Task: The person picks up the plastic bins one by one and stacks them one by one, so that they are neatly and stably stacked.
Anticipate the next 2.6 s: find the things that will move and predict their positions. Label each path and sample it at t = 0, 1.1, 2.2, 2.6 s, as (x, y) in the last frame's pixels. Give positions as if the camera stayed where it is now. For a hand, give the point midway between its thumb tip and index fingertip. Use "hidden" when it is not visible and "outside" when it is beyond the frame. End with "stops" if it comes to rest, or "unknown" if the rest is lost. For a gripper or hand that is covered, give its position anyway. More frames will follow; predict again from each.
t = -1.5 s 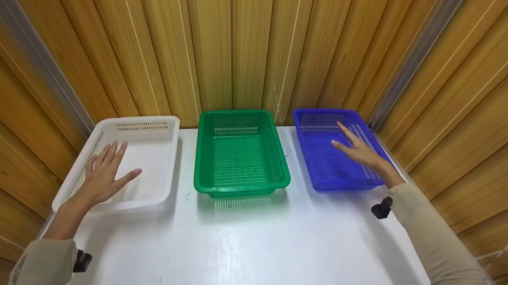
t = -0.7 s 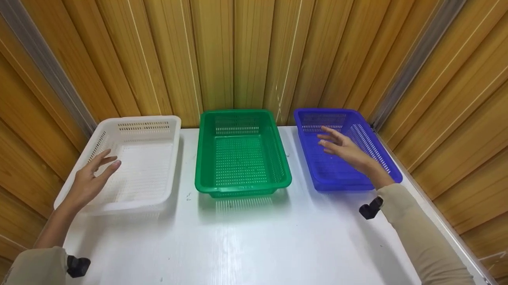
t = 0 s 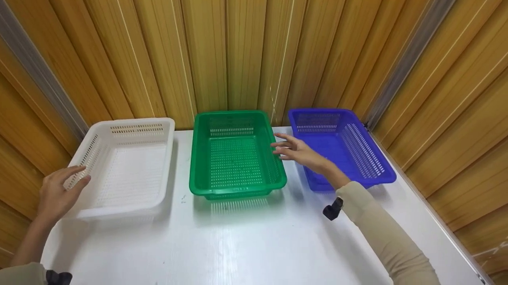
white plastic basket: (124, 167) (124, 167) (124, 166) (122, 156)
left hand: (90, 175) (73, 189) (73, 190) (70, 178)
right hand: (283, 144) (179, 168) (166, 174) (172, 162)

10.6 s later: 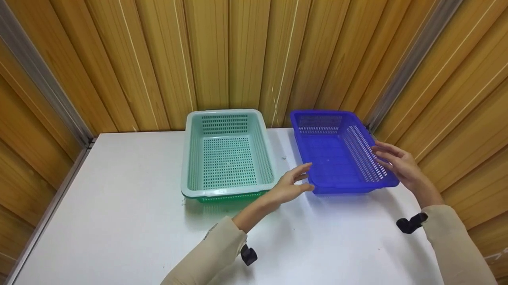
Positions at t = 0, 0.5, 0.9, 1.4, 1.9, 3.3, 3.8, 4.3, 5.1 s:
blue plastic basket: (338, 151) (338, 151) (338, 151) (339, 152) (339, 154) (342, 134) (333, 124) (318, 125) hidden
left hand: (317, 177) (320, 179) (317, 177) (316, 174) (315, 175) (319, 159) (309, 148) (288, 143) unknown
right hand: (380, 152) (387, 155) (389, 160) (389, 171) (384, 175) (392, 156) (385, 146) (369, 145) unknown

